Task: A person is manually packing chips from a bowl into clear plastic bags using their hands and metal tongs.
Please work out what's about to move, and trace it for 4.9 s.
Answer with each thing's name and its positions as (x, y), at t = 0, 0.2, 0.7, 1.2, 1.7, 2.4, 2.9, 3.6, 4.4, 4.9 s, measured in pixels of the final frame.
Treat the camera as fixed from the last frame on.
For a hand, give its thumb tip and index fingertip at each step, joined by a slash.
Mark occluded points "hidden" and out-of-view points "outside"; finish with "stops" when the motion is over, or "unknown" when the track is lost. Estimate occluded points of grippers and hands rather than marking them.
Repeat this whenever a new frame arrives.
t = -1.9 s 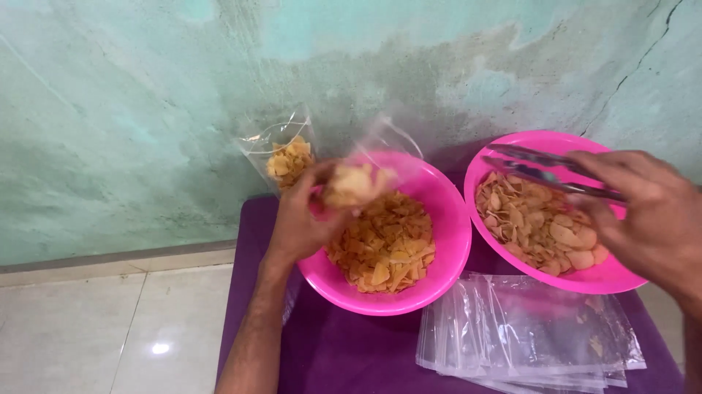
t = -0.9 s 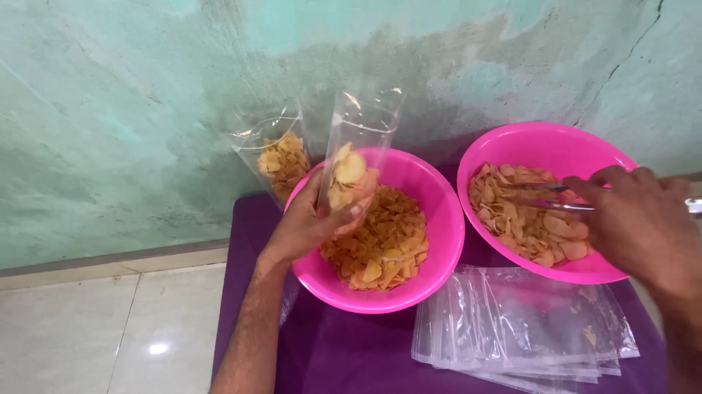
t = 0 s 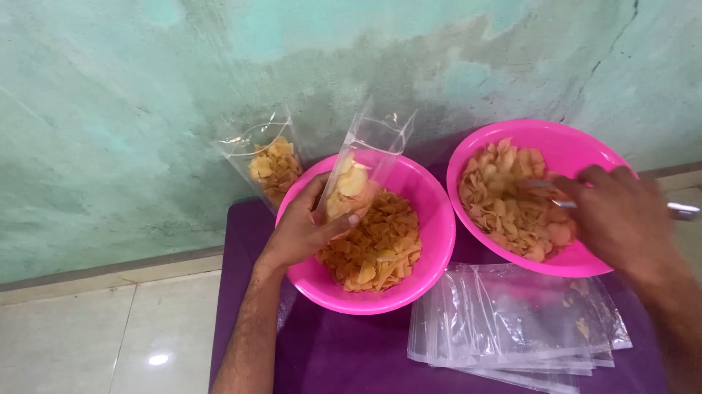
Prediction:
clear plastic bag of chips: (361, 171) (362, 171) (364, 173) (365, 172) (367, 176) (376, 185) stops
metal tongs: (598, 199) (596, 186) (607, 220) (586, 214) (571, 194) (585, 204) (581, 196) (589, 196) (587, 185) (590, 188)
left hand: (359, 217)/(349, 176) (359, 218)/(350, 175) (361, 220)/(350, 177) (361, 224)/(349, 180) (361, 225)/(348, 178) (362, 231)/(353, 182) (362, 231)/(353, 182) (356, 230)/(348, 181) (346, 225)/(339, 180) (346, 226)/(340, 179)
right hand: (573, 215)/(552, 181) (578, 195)/(570, 160) (618, 230)/(631, 224) (585, 230)/(619, 234) (585, 210)/(587, 198) (580, 218)/(584, 196) (568, 210)/(596, 189) (575, 209)/(610, 196) (568, 200)/(608, 190) (579, 199)/(617, 195)

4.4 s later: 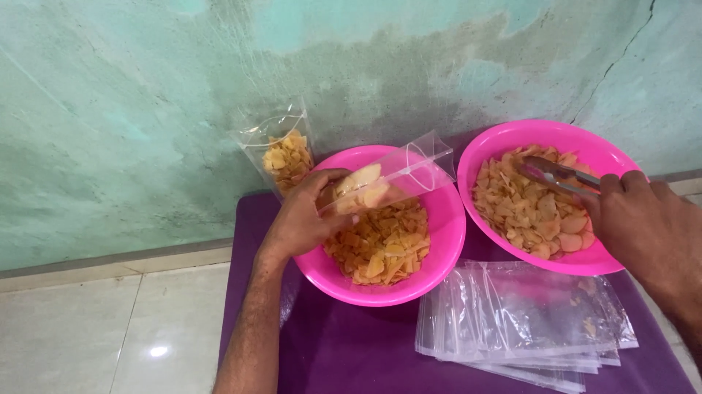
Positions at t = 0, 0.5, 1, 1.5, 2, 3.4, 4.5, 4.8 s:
clear plastic bag of chips: (385, 182) (385, 180) (385, 180) (380, 180) (388, 185) (392, 191) (323, 158) (331, 166)
metal tongs: (595, 186) (597, 189) (591, 194) (530, 202) (499, 197) (548, 189) (568, 202) (567, 204)
left hand: (357, 218)/(351, 174) (356, 219)/(351, 173) (355, 218)/(349, 173) (348, 208)/(346, 166) (346, 204)/(347, 162) (368, 227)/(363, 180) (351, 205)/(347, 180) (369, 225)/(363, 180)
right hand: (576, 200)/(615, 191) (586, 200)/(624, 197) (577, 200)/(604, 207) (554, 213)/(550, 215) (493, 215)/(504, 187) (569, 216)/(581, 174) (536, 206)/(550, 171) (360, 256)/(370, 177)

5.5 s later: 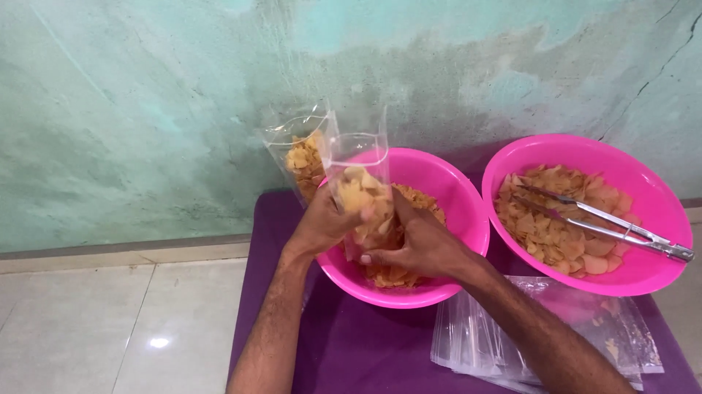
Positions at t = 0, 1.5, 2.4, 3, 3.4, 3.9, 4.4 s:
clear plastic bag of chips: (361, 188) (360, 183) (352, 176) (342, 200) (342, 207) (367, 172) (358, 187)
left hand: (382, 214)/(373, 184) (375, 233)/(372, 167) (379, 224)/(372, 179) (318, 163)/(333, 160) (321, 161)/(326, 161) (389, 234)/(381, 182) (383, 228)/(371, 184)
right hand: (358, 267)/(371, 192) (361, 273)/(362, 203) (360, 249)/(373, 207) (358, 273)/(378, 234) (361, 277)/(378, 238) (350, 253)/(383, 227) (351, 270)/(380, 236)

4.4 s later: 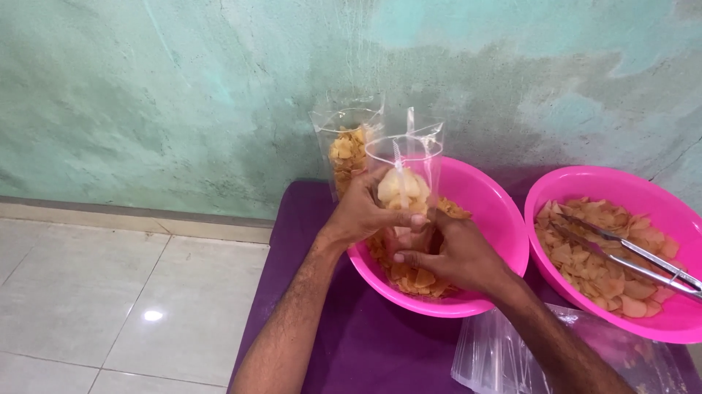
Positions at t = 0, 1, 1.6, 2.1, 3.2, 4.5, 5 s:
clear plastic bag of chips: (405, 186) (412, 192) (430, 189) (404, 203) (426, 178) (398, 144) (438, 164)
left hand: (425, 230)/(418, 185) (428, 242)/(408, 141) (432, 226)/(417, 179) (422, 236)/(417, 177) (420, 222)/(413, 161) (420, 240)/(378, 150) (421, 242)/(419, 160)
right hand: (385, 268)/(417, 240) (404, 250)/(419, 223) (405, 246)/(433, 229) (401, 274)/(414, 246) (405, 245)/(427, 230) (424, 224)/(422, 208) (410, 255)/(405, 215)

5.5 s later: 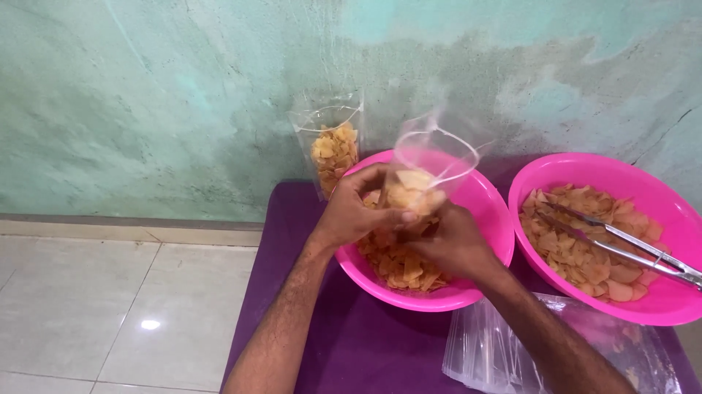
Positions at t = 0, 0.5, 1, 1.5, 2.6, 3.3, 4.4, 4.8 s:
clear plastic bag of chips: (421, 181) (399, 177) (378, 200) (373, 206) (369, 211) (374, 200) (398, 183) (397, 166)
left hand: (416, 225)/(409, 171) (408, 205)/(396, 159) (380, 176)/(371, 165) (349, 155)/(347, 161) (324, 147)/(331, 162) (353, 156)/(351, 153) (404, 207)/(397, 175) (407, 230)/(401, 179)
right hand: (389, 248)/(409, 215) (377, 257)/(403, 215) (384, 266)/(400, 229) (387, 273)/(396, 233) (391, 283)/(389, 232) (387, 272)/(398, 230) (381, 259)/(403, 218) (385, 250)/(405, 217)

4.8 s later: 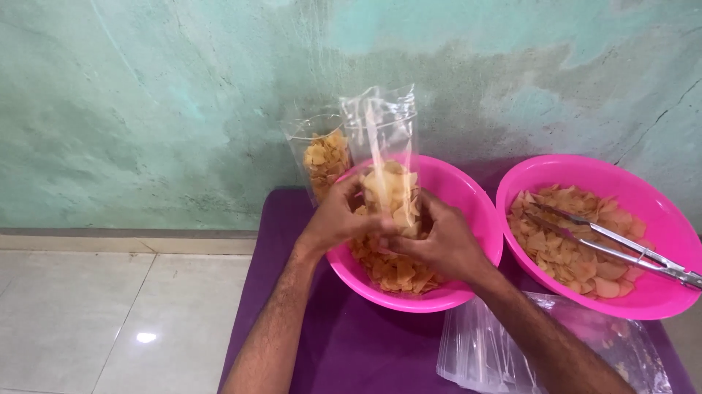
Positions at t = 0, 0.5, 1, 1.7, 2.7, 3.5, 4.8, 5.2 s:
clear plastic bag of chips: (385, 171) (367, 167) (358, 201) (363, 196) (378, 170) (414, 144) (391, 145) (394, 146)
left hand: (396, 233)/(390, 184) (396, 239)/(392, 181) (383, 251)/(385, 193) (360, 230)/(385, 172) (382, 210)/(371, 144) (402, 218)/(395, 166) (397, 218)/(390, 167) (396, 217)/(391, 170)
right hand: (376, 253)/(395, 220) (383, 249)/(393, 204) (378, 291)/(376, 255) (375, 276)/(382, 245) (372, 245)/(393, 207) (388, 211)/(411, 188) (397, 226)/(402, 191) (399, 220)/(401, 195)

